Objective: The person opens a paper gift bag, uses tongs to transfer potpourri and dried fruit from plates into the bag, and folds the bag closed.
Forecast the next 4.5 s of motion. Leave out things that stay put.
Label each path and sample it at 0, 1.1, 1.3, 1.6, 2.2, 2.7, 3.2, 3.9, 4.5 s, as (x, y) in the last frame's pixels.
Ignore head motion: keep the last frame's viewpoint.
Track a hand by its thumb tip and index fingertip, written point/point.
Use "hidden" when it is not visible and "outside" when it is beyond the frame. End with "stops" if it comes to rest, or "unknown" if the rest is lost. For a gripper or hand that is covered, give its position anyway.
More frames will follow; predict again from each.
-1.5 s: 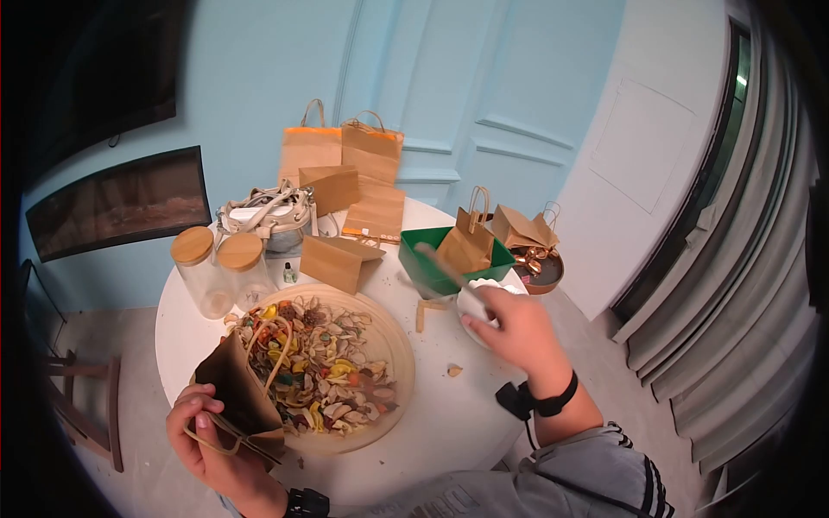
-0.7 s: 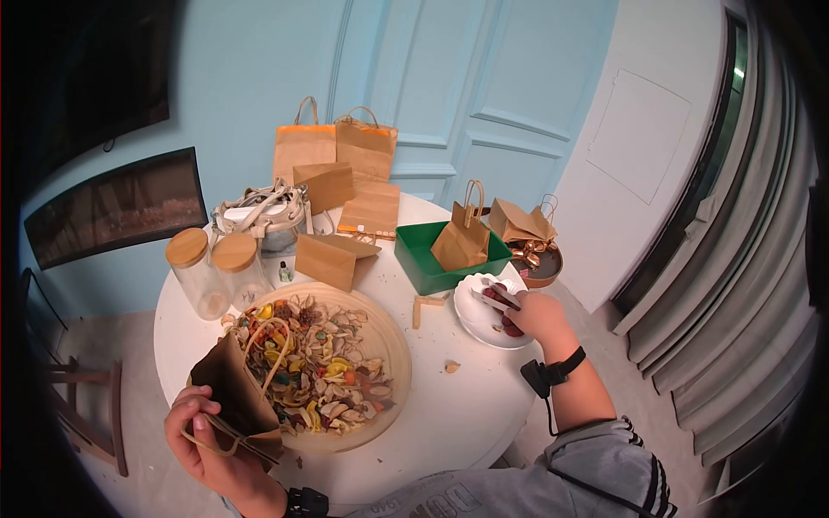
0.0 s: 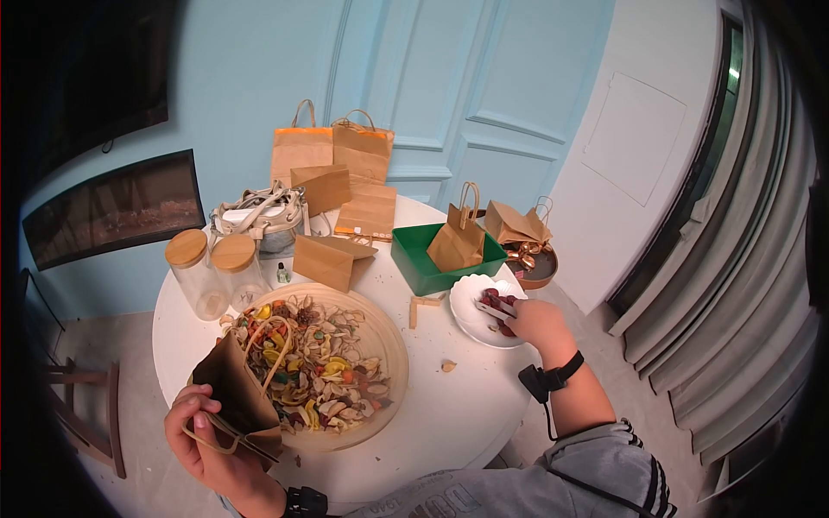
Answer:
brown paper gift bag: (238, 398) (220, 405) (216, 398) (229, 402) (242, 400) (237, 398) (231, 400) (216, 399) (224, 392)
metal tongs: (497, 311) (277, 380) (314, 350) (449, 296) (529, 320) (519, 318) (477, 291) (320, 286) (337, 310)
dried red date: hidden hidden hidden hidden (509, 314) (505, 308) (449, 272) hidden hidden
right hand: (510, 325)/(519, 320) (317, 412)/(319, 377) (355, 387)/(356, 354) (464, 328)/(477, 309) (538, 338)/(549, 332) (533, 333)/(543, 328) (503, 316)/(513, 309) (344, 342)/(357, 312) (353, 327)/(365, 311)

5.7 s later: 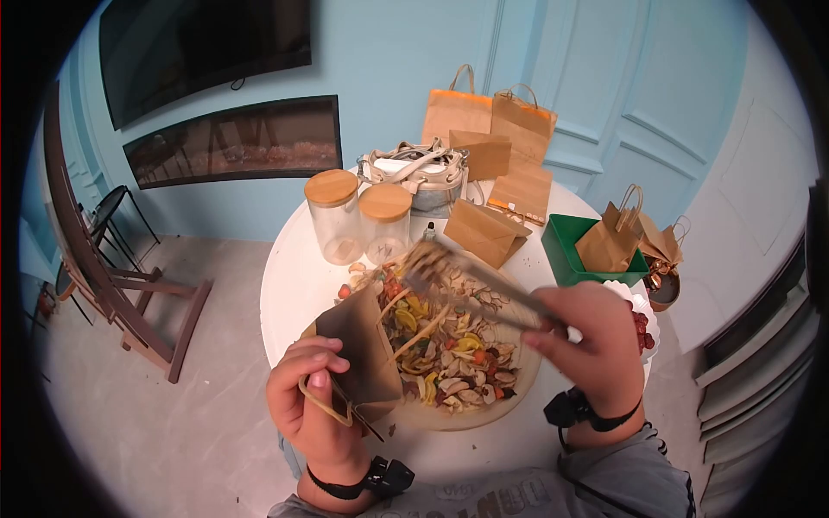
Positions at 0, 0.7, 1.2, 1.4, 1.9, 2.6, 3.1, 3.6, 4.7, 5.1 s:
brown paper gift bag: (363, 356) (372, 353) (370, 356) (369, 354) (365, 354) (362, 363) (368, 354) (373, 397) (509, 490) (502, 491)
metal tongs: (492, 293) (536, 320) (519, 351) (513, 344) (514, 341) (457, 334) (502, 306) (492, 306) (508, 342) (508, 342)
clump of potpourri: hidden hidden (486, 343) (486, 343) (480, 331) (356, 324) hidden hidden hidden hidden
left hand: (319, 373)/(322, 360) (325, 373)/(326, 355) (326, 369)/(328, 354) (325, 368)/(327, 355) (327, 371)/(326, 353) (328, 367)/(328, 355) (330, 366)/(329, 354) (268, 394)/(265, 380) (469, 489)/(502, 472) outside/(570, 511)
right hand: (520, 339)/(529, 307) (560, 353)/(579, 337) (542, 369)/(548, 347) (536, 364)/(545, 348) (540, 355)/(550, 349) (517, 361)/(527, 333) (531, 343)/(551, 327) (510, 339)/(513, 310) outside/(488, 431) (506, 469)/(534, 370)

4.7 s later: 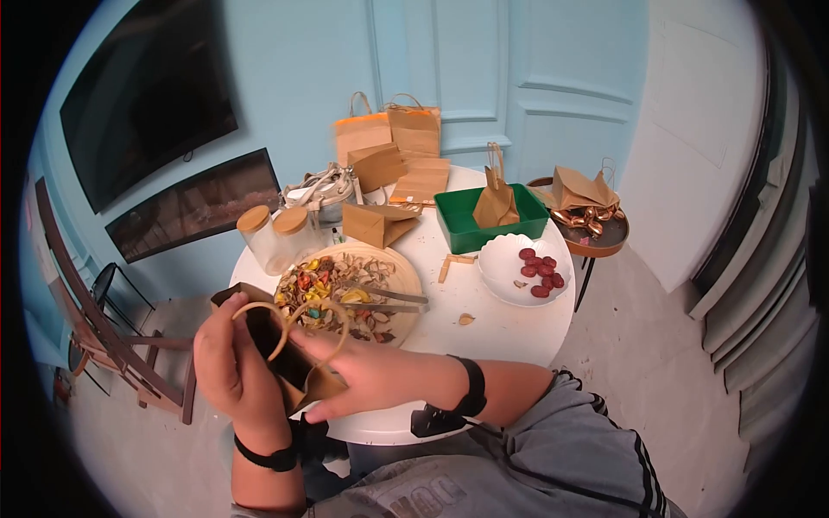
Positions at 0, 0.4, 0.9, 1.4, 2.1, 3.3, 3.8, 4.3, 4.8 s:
brown paper gift bag: (288, 357) (280, 355) (353, 376) (423, 347) (455, 337) (451, 330) (447, 328) (456, 333) (452, 356)
wooden sealing clip: (444, 269) (444, 269) (444, 269) (444, 269) (444, 269) (443, 272) (434, 274) (514, 261) (549, 267)
left hand: (234, 323)/(232, 300) (260, 356)/(260, 333) (365, 355)/(371, 336) (405, 333)/(399, 301) (439, 366)/(409, 286) (441, 373)/(439, 322) (442, 371)/(440, 317) (437, 363)/(411, 356) (438, 359)/(444, 331)
right hand: (313, 415)/(284, 321) (319, 364)/(317, 286) (389, 368)/(386, 312) (465, 302)/(463, 252) (446, 287)/(443, 271) (458, 273)/(446, 266) (444, 275)/(447, 272) (511, 274)/(506, 266) (552, 283)/(545, 261)

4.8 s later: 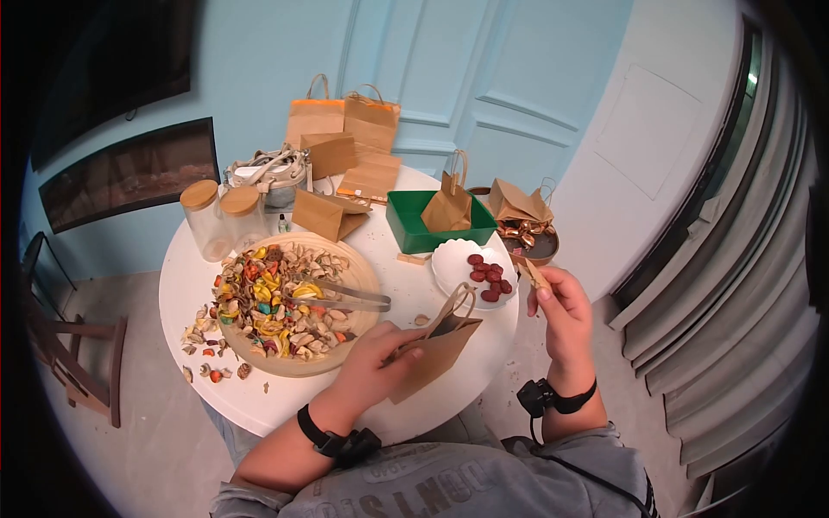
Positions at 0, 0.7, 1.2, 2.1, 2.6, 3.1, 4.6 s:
brown paper gift bag: (431, 355) (420, 367) (420, 362) (419, 364) (411, 365) (424, 363) (415, 371)
wooden sealing clip: (532, 273) (436, 340) (445, 332) (434, 327) (442, 341) (483, 309) (419, 340)
right hand: (540, 288)/(532, 268) (450, 347)/(443, 333) (462, 338)/(462, 325) (447, 330)/(445, 316) (441, 356)/(445, 337) (466, 332)/(470, 327) (430, 335)/(427, 329)

